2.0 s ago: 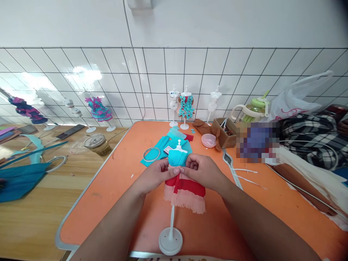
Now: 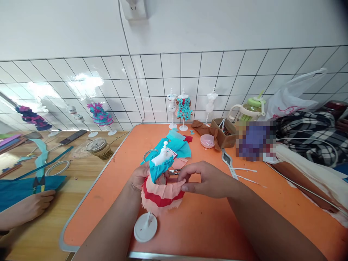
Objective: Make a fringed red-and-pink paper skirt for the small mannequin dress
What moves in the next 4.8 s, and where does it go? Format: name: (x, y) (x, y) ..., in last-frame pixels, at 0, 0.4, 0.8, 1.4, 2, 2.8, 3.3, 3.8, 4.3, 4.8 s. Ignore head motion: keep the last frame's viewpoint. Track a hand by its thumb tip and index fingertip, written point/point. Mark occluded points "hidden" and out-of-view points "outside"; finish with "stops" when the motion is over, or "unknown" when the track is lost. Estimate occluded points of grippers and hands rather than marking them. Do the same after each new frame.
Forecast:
small white mannequin with turquoise bodice: (159, 175) (169, 174) (168, 172) (172, 168) (171, 169) (164, 156) (165, 163) (159, 166) (168, 162) (171, 167)
fringed red-and-pink paper skirt: (163, 196) (168, 197) (168, 198) (173, 186) (172, 188) (169, 170) (168, 182) (164, 204) (171, 184) (168, 186)
left hand: (158, 171)/(161, 176) (163, 170)/(168, 168) (162, 169)/(171, 167) (167, 167)/(170, 162) (166, 169)/(169, 164) (157, 155)/(161, 150) (159, 162)/(163, 155) (156, 164)/(161, 159) (164, 163)/(164, 151) (164, 167)/(168, 156)
right hand: (181, 190)/(180, 189) (175, 181)/(172, 179) (178, 176)/(183, 174) (177, 171)/(176, 169) (175, 175)/(179, 172) (188, 156)/(186, 148) (183, 165)/(185, 166) (175, 186)/(173, 190) (180, 171)/(177, 181) (179, 175)/(177, 174)

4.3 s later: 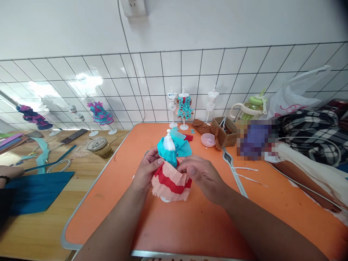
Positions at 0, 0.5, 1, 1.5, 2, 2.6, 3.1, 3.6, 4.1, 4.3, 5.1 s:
small white mannequin with turquoise bodice: (169, 161) (171, 166) (177, 168) (182, 171) (177, 168) (175, 164) (177, 161) (179, 161) (181, 163) stops
fringed red-and-pink paper skirt: (171, 183) (168, 184) (178, 186) (182, 189) (176, 184) (173, 178) (174, 176) (177, 177) stops
left hand: (164, 161)/(165, 150) (164, 166)/(168, 155) (173, 166)/(178, 159) (175, 166)/(177, 163) (172, 169)/(177, 158) unknown
right hand: (181, 170)/(178, 180) (179, 174)/(177, 173) (180, 171)/(189, 164) (178, 173)/(182, 157) (180, 168)/(180, 158) (181, 168)/(183, 168) (180, 164)/(182, 165) (181, 163)/(183, 165) (181, 165)/(184, 168) (182, 165)/(183, 167) (181, 164)/(182, 160)

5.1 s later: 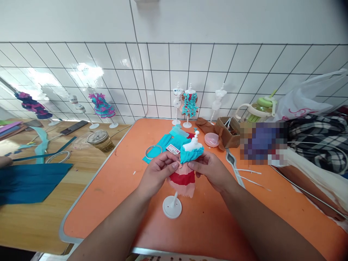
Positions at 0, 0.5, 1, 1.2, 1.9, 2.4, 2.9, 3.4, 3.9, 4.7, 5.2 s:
small white mannequin with turquoise bodice: (188, 162) (183, 175) (186, 170) (187, 169) (201, 157) (205, 154) (209, 152) (206, 155) (205, 157) (190, 171) (189, 166)
fringed red-and-pink paper skirt: (183, 179) (180, 194) (177, 187) (177, 184) (189, 172) (192, 169) (195, 166) (194, 170) (193, 173) (175, 179) (174, 173)
left hand: (179, 163)/(177, 164) (179, 178)/(183, 161) (183, 176)/(180, 162) (180, 177)/(182, 163) (179, 165)/(179, 174) (176, 159)/(182, 163) (183, 168)/(174, 159) (186, 170)/(181, 172) (182, 162)/(182, 174) (183, 179)/(183, 167) (180, 182)/(181, 158)
right hand: (187, 163)/(187, 159) (182, 177)/(184, 167) (181, 183)/(183, 167) (181, 180)/(186, 167) (200, 163)/(199, 160) (207, 160)/(203, 155) (208, 158)/(204, 147) (207, 162)/(199, 141) (207, 165)/(200, 155) unknown

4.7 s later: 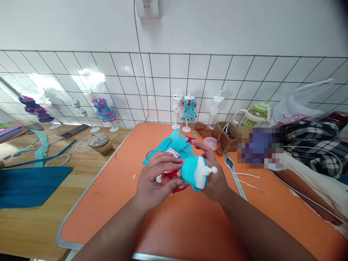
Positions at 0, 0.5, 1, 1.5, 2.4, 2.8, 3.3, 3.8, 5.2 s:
small white mannequin with turquoise bodice: (189, 174) (188, 169) (184, 180) (185, 193) (178, 188) (185, 189) (212, 216) (214, 217) (194, 164)
fringed red-and-pink paper skirt: (175, 181) (174, 176) (175, 172) (178, 167) (177, 164) (172, 166) (201, 189) (203, 194) (191, 183)
left hand: (183, 181)/(182, 170) (180, 184)/(180, 161) (178, 181)/(181, 169) unknown

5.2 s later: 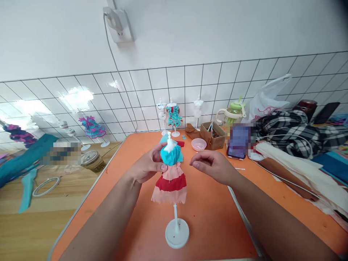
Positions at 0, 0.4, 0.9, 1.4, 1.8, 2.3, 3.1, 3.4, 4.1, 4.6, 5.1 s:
small white mannequin with turquoise bodice: (172, 167) (165, 165) (169, 161) (173, 164) (167, 154) (172, 157) (172, 156) (173, 155) (183, 153) (183, 159) (188, 144)
fringed red-and-pink paper skirt: (171, 184) (163, 186) (167, 179) (170, 181) (167, 169) (174, 172) (174, 169) (175, 168) (175, 166) (176, 173) (180, 158)
left hand: (169, 168)/(176, 146) (160, 169)/(171, 141) (166, 164)/(170, 144) (171, 167)/(168, 147) (169, 156)/(158, 139) (172, 157)/(165, 138) (171, 155)/(164, 140) (172, 155)/(165, 139) (170, 156)/(168, 146) (169, 160)/(172, 154) (173, 164)/(169, 166)
right hand: (192, 163)/(191, 166) (169, 168)/(175, 166) (174, 161)/(176, 162) (171, 166)/(176, 169) (176, 159)/(173, 154) (177, 157)/(177, 158) (175, 158)/(176, 155) (175, 157)/(177, 153) (183, 158)/(181, 156) (183, 167)/(181, 161) (186, 149)/(186, 148)

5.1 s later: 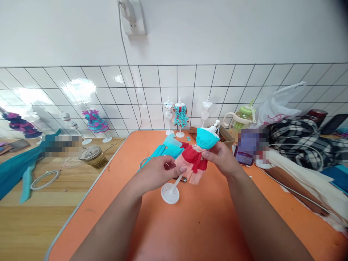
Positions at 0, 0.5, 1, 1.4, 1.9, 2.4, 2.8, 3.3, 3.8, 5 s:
small white mannequin with turquoise bodice: (201, 147) (204, 143) (205, 142) (205, 141) (202, 143) (195, 150) (187, 159) (185, 161) (181, 161) (165, 160)
fringed red-and-pink paper skirt: (192, 162) (192, 156) (192, 153) (192, 153) (188, 155) (188, 162) (181, 171) (181, 175) (178, 176) (159, 177)
left hand: (185, 168)/(179, 169) (184, 155)/(184, 155) (187, 159)/(185, 147) (188, 159)/(184, 146) (179, 149)/(187, 146) (185, 158)/(180, 147) (183, 163)/(182, 155) (180, 166)/(180, 156) (179, 164)/(177, 156) (163, 156)/(169, 155)
right hand: (199, 153)/(198, 152) (202, 147)/(200, 145) (201, 147)/(201, 143) (201, 145)/(201, 142) (198, 149)/(199, 144) (193, 153)/(194, 148) (185, 163)/(187, 161) (187, 164)/(186, 161) (186, 165)/(187, 166) (185, 163)/(180, 163)

